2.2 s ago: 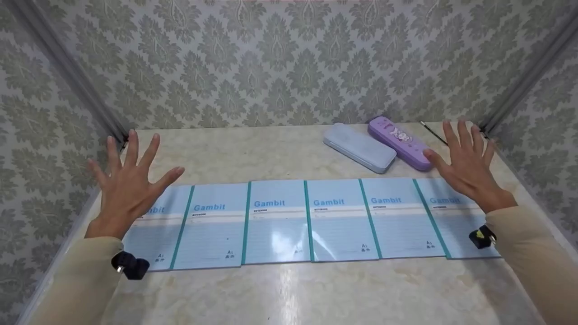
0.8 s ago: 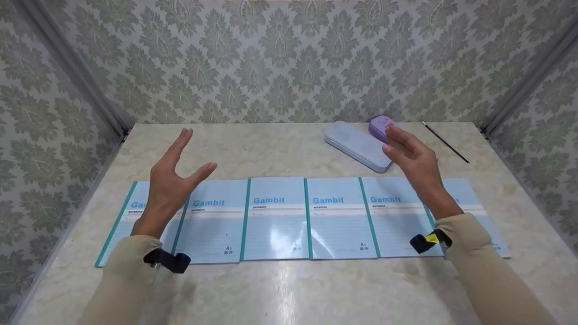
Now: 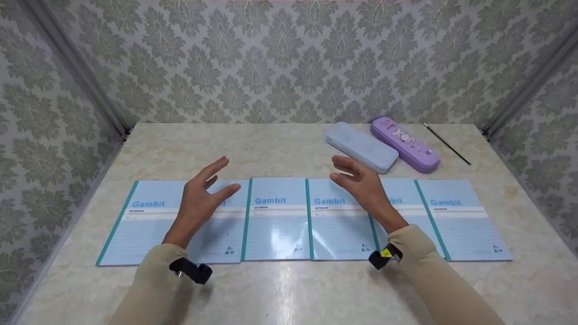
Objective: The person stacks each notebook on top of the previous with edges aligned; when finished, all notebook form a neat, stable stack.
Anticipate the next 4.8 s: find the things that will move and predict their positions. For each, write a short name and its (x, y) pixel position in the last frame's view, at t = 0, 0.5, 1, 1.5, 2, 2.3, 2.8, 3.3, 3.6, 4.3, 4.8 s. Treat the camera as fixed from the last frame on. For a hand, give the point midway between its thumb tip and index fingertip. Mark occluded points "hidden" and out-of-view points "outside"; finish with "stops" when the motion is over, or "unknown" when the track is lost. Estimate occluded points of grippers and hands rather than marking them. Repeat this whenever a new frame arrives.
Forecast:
light blue Gambit notebook: (277, 218) (277, 218) (277, 218) (278, 218) (278, 218) (277, 218) (277, 222) (277, 230) stops
left hand: (229, 171) (243, 185) (251, 198) (252, 203) (252, 205) (253, 205) (253, 210) (252, 216) (252, 220) (247, 249) (243, 263)
right hand: (328, 165) (308, 179) (299, 189) (296, 196) (296, 198) (295, 199) (295, 204) (295, 210) (295, 212) (302, 240) (301, 260)

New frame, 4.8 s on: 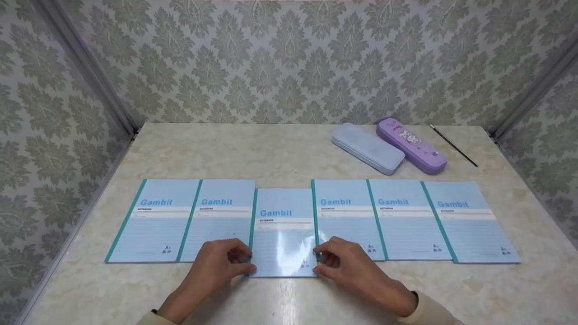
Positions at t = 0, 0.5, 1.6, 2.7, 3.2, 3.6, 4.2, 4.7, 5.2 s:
light blue Gambit notebook: (284, 231) (284, 231) (284, 228) (296, 211) (322, 205) (339, 206) (346, 213) stops
left hand: (250, 262) (244, 263) (247, 247) (261, 238) (287, 232) (304, 232) (315, 238) stops
right hand: (307, 260) (304, 263) (309, 248) (325, 231) (349, 226) (365, 226) (372, 232) (372, 238) (370, 239)

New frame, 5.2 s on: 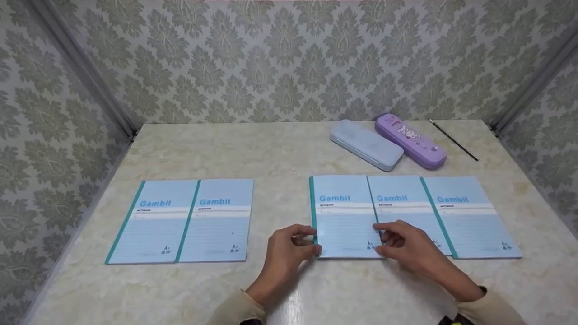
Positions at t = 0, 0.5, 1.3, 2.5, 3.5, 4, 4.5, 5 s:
light blue Gambit notebook: (344, 215) (344, 215) (332, 217) (326, 216) (305, 182) (303, 173) stops
light blue Gambit notebook: hidden hidden (332, 223) (324, 219) (303, 184) (300, 175) (299, 173) hidden
left hand: (314, 240) (311, 235) (300, 238) (296, 243) (275, 206) (273, 194) (273, 195) (257, 196)
right hand: (369, 236) (368, 236) (358, 240) (352, 243) (327, 205) (324, 194) (325, 193) (308, 201)

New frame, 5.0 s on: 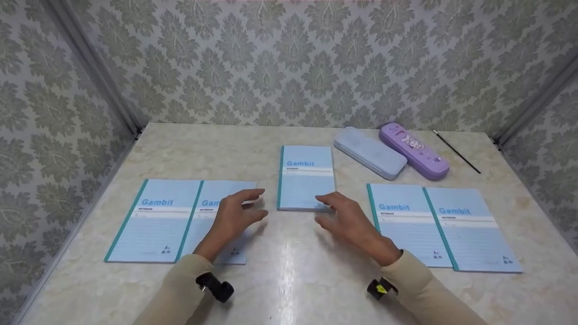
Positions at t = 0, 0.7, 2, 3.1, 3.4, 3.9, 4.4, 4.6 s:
light blue Gambit notebook: (215, 220) (215, 220) (220, 220) (225, 221) (228, 221) stops
left hand: (260, 199) (204, 213) (189, 225) (194, 226) (197, 228) stops
right hand: (311, 206) (267, 221) (248, 227) (250, 228) (255, 229) (258, 231) (260, 230) (261, 227)

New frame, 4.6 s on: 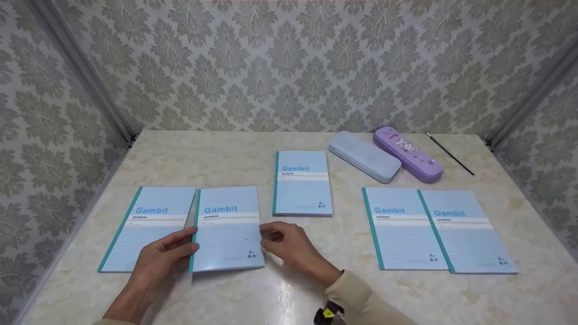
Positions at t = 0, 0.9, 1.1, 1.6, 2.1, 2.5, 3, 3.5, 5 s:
light blue Gambit notebook: (227, 227) (232, 220) (237, 212) (262, 191) (287, 178) (297, 175) (302, 176) (304, 180) (302, 181)
left hand: (195, 235) (196, 230) (202, 224) (226, 205) (252, 194) (265, 188) (271, 188) (273, 191) (272, 193)
right hand: (256, 233) (258, 221) (264, 215) (288, 197) (310, 185) (321, 183) (324, 186) (324, 188) (323, 194)

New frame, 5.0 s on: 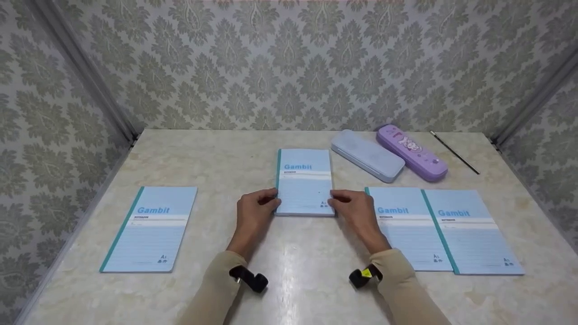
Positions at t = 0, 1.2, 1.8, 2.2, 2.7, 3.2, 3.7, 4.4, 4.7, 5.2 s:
light blue Gambit notebook: (407, 227) (407, 227) (407, 227) (407, 227) (407, 227) (406, 228) (406, 227) (396, 229) (391, 229) (390, 229)
left hand: (274, 193) (301, 194) (347, 208) (365, 217) (369, 224) (371, 227) (371, 227) (363, 228) (355, 228) (354, 232)
right hand: (325, 194) (354, 183) (401, 196) (416, 208) (420, 219) (419, 222) (418, 223) (409, 230) stops

